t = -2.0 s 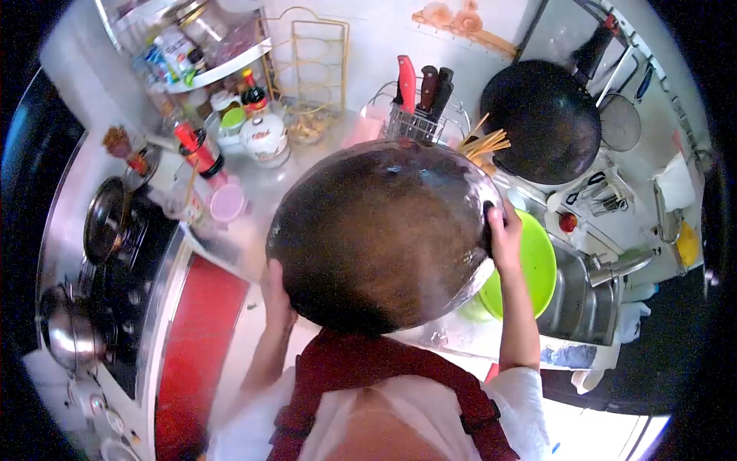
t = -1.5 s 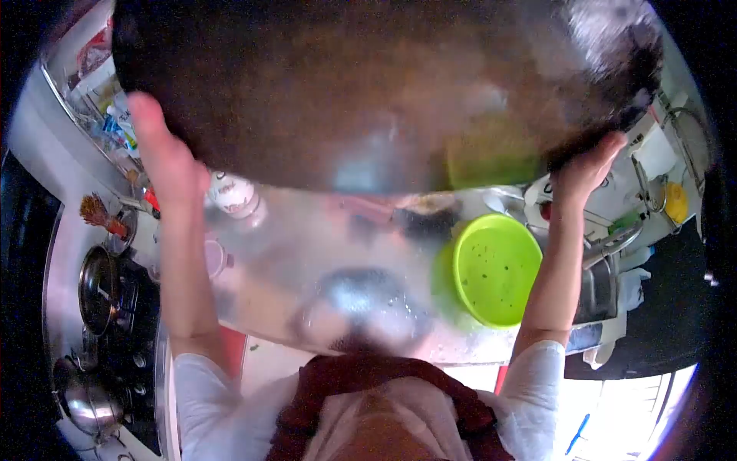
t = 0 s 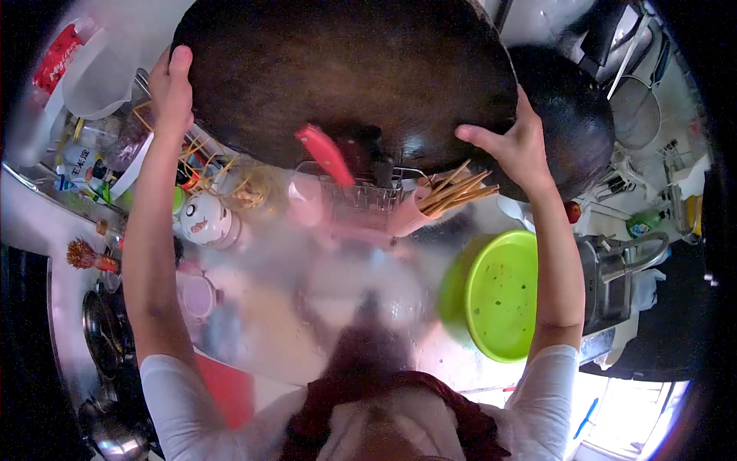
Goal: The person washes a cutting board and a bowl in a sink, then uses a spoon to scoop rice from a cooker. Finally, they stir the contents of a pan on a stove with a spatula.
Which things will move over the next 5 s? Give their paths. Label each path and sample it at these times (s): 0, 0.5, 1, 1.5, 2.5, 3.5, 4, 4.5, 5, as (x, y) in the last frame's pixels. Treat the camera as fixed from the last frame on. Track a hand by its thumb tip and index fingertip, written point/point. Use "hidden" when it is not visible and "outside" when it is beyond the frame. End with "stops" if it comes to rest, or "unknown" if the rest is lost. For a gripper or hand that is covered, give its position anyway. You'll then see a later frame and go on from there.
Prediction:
round dark wooden cutting board: (346, 75) (336, 107) (351, 129) (365, 139) stops
lime green plastic basin: (510, 295) (510, 295) (510, 295) (510, 295) (515, 297) (551, 311) (561, 298) (578, 285) (611, 295)
left hand: (180, 47)/(191, 46) (230, 86)/(223, 81) (277, 96)/(258, 83) (288, 94)/(268, 77) (465, 304)/(458, 299) (558, 337)/(556, 333) (586, 317)/(585, 313) (624, 316)/(623, 312) (616, 337)/(616, 334)
right hand: (461, 127)/(494, 85) (442, 153)/(455, 110) (438, 150)/(460, 124) (502, 232)/(516, 204) (554, 305)/(573, 292) (568, 303)/(572, 294) (564, 294)/(565, 287) (555, 295)/(547, 293) (567, 280)/(555, 281)

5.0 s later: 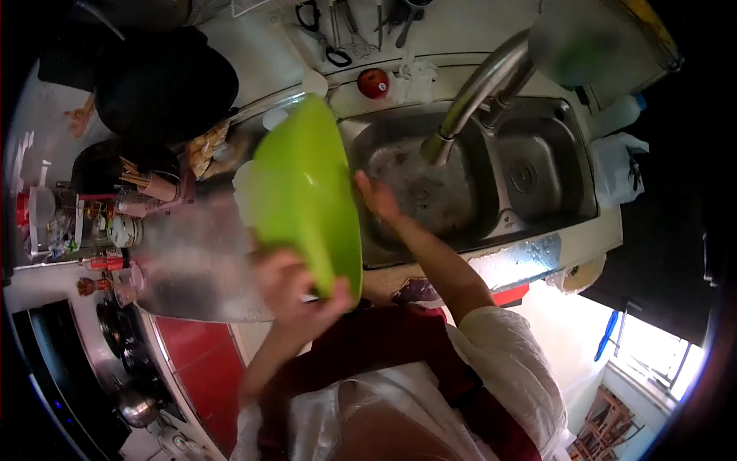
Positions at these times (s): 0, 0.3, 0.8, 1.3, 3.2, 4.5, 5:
lime green plastic basin: (309, 198) (277, 262) (278, 277) (285, 271) (220, 287) (222, 405) outside
white plastic rice paddle: (275, 119) (275, 119) (294, 123) (420, 152) hidden (238, 241) (166, 315)
left hand: (340, 281)/(319, 276) (212, 319)/(216, 308) (220, 329)/(227, 317) (224, 322)/(231, 310) (216, 324)/(211, 328) (248, 425)/(246, 419) outside
right hand: (357, 176)/(357, 181) (323, 136)/(328, 130) (314, 155)/(324, 140) (456, 165)/(454, 150) (475, 108)/(470, 94) (247, 302)/(252, 288) (184, 356)/(195, 354)

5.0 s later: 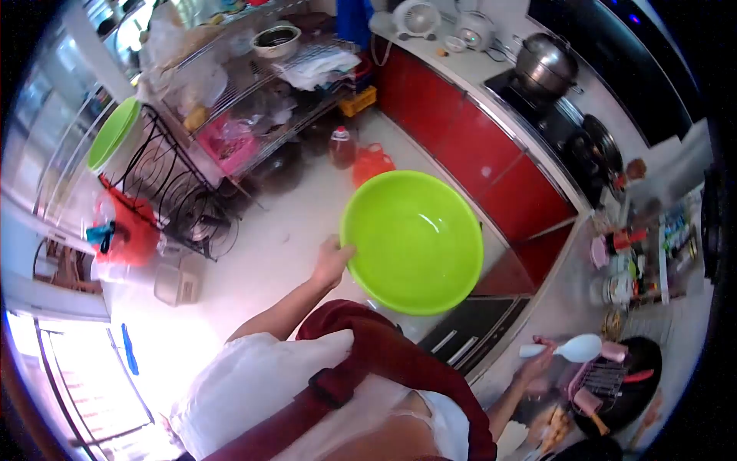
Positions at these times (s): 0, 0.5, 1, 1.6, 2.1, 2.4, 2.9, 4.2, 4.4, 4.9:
lime green plastic basin: (411, 242) (244, 197) (74, 130) (109, 119) (127, 101) (127, 101) hidden hidden hidden hidden
white plastic rice paddle: (571, 348) (532, 251) (436, 191) (471, 227) (501, 174) (499, 106) (498, 69) (508, 35) (514, 40) (512, 44)
left hand: (353, 247)/(357, 240) (201, 232)/(206, 230) (61, 186)/(63, 181) (86, 161)/(84, 180) (302, 147)/(302, 140) (440, 123)/(444, 112) (480, 89)/(482, 77) (445, 52)/(444, 51) (431, 45)/(431, 43) (429, 44)/(431, 40)
right hand: (553, 344)/(540, 344) (512, 258)/(501, 264) (424, 208)/(417, 215) (453, 233)/(450, 234) (480, 188)/(478, 192) (477, 122)/(478, 123) (478, 83)/(479, 87) (505, 40)/(507, 44) (509, 44)/(511, 49) (505, 51)/(507, 55)

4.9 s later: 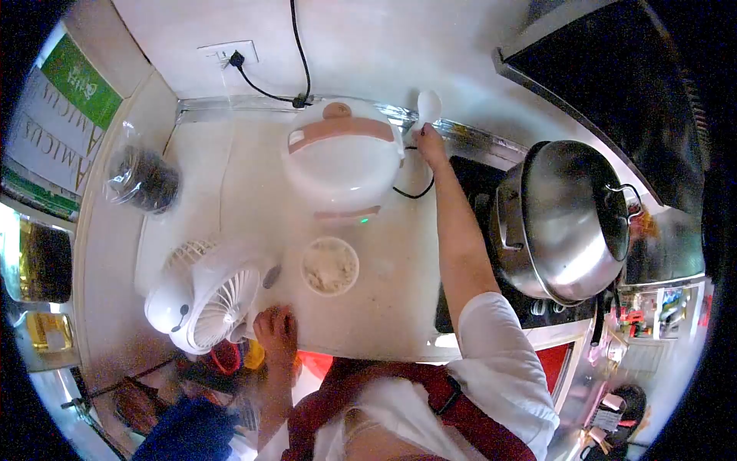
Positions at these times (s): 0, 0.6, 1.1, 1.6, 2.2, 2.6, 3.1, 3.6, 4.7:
white plastic rice paddle: (428, 109) (452, 144) (417, 201) (418, 202) hidden hidden hidden hidden hidden
metal spatula with black handle: (613, 274) (613, 274) (613, 274) (613, 274) (616, 273) (631, 295) (626, 303) (624, 278) (635, 303)
left hand: (288, 318)/(284, 311) (290, 318)/(282, 313) (299, 321)/(280, 314) (364, 325)/(353, 315) (538, 348)/(542, 336) (563, 330)/(569, 316) (564, 304)/(561, 293) (561, 309)/(560, 297) (562, 314)/(565, 306)
right hand: (413, 130)/(420, 133) (423, 165)/(433, 172) (402, 225)/(410, 219) (446, 304)/(458, 286) (614, 305)/(624, 301) (633, 327)/(638, 316) (629, 331)/(633, 321) (630, 306)/(632, 294) (634, 332)/(637, 322)

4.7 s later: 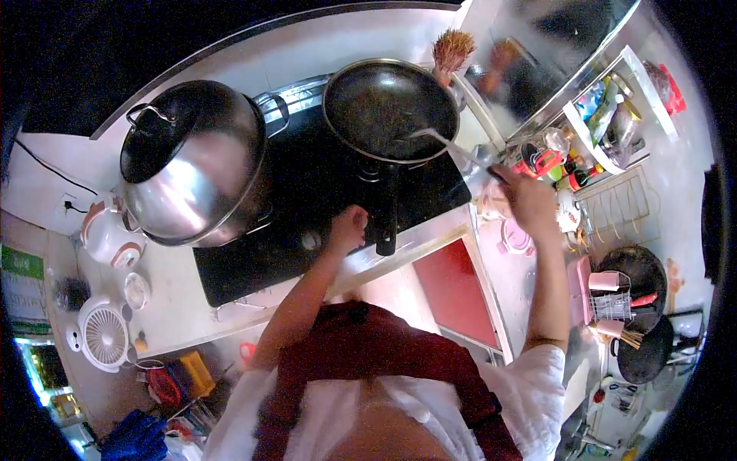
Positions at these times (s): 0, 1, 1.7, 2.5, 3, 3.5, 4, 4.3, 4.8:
metal spatula with black handle: (454, 148) (435, 148) (410, 104) (456, 129) (440, 136) (424, 140) stops
round pink clip-on lid: (515, 235) (515, 235) (515, 235) (515, 235) (515, 235) (515, 235) (515, 235) (519, 234) (534, 253)
round stove burner knob: (358, 220) (356, 217) (356, 216) (358, 218) (343, 215) (347, 218) (336, 219) (348, 221) (369, 224)
left hand: (365, 228)/(365, 217) (361, 217)/(352, 210) (361, 215)/(353, 205) (360, 220)/(355, 214) (346, 217)/(348, 201) (352, 228)/(355, 201) (345, 215)/(343, 202) (344, 224)/(344, 211) (357, 224)/(351, 221)
right hand: (503, 189)/(498, 171) (488, 181)/(480, 164) (452, 129)/(444, 112) (491, 169)/(489, 158) (469, 178)/(469, 166) (486, 234)/(495, 227) (512, 273)/(510, 275) (512, 247)/(520, 242) (524, 258)/(527, 251)

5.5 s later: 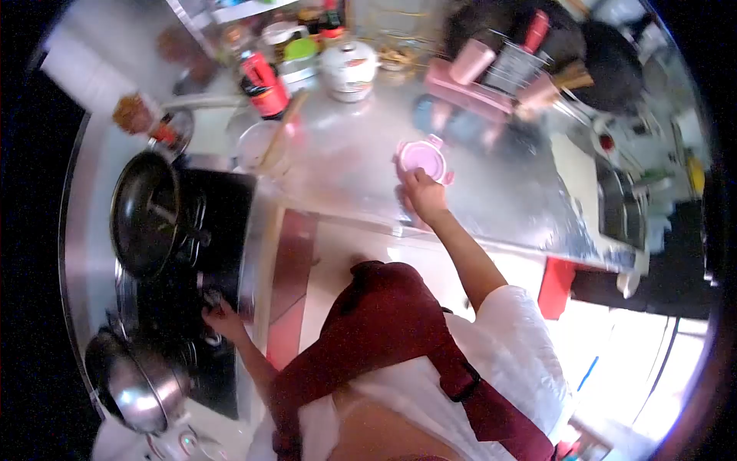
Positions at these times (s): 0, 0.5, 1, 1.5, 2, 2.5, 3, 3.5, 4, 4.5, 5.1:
round pink clip-on lid: (421, 161) (492, 194) (561, 200) (603, 222) (635, 226) (632, 222) (629, 235) (620, 268) (619, 320) (615, 336) (614, 341)
round stove burner knob: (212, 300) (227, 305) hidden hidden hidden hidden hidden hidden hidden hidden hidden
left hand: (220, 300)/(207, 303) (292, 268)/(274, 263) (467, 237)/(461, 224) (523, 232)/(522, 217) (568, 221)/(567, 209) (589, 220)/(588, 211) (636, 233)/(633, 236) (632, 273)/(629, 273) (629, 329)/(627, 327) (625, 346)/(623, 343) (627, 346)/(625, 344)
right hand: (407, 189)/(409, 178) (488, 221)/(492, 209) (563, 221)/(567, 213) (602, 235)/(604, 230) (635, 232)/(636, 227) (633, 227)/(634, 222) (633, 254)/(636, 246) (634, 327)/(637, 328) outside outside (595, 457)/(598, 458)

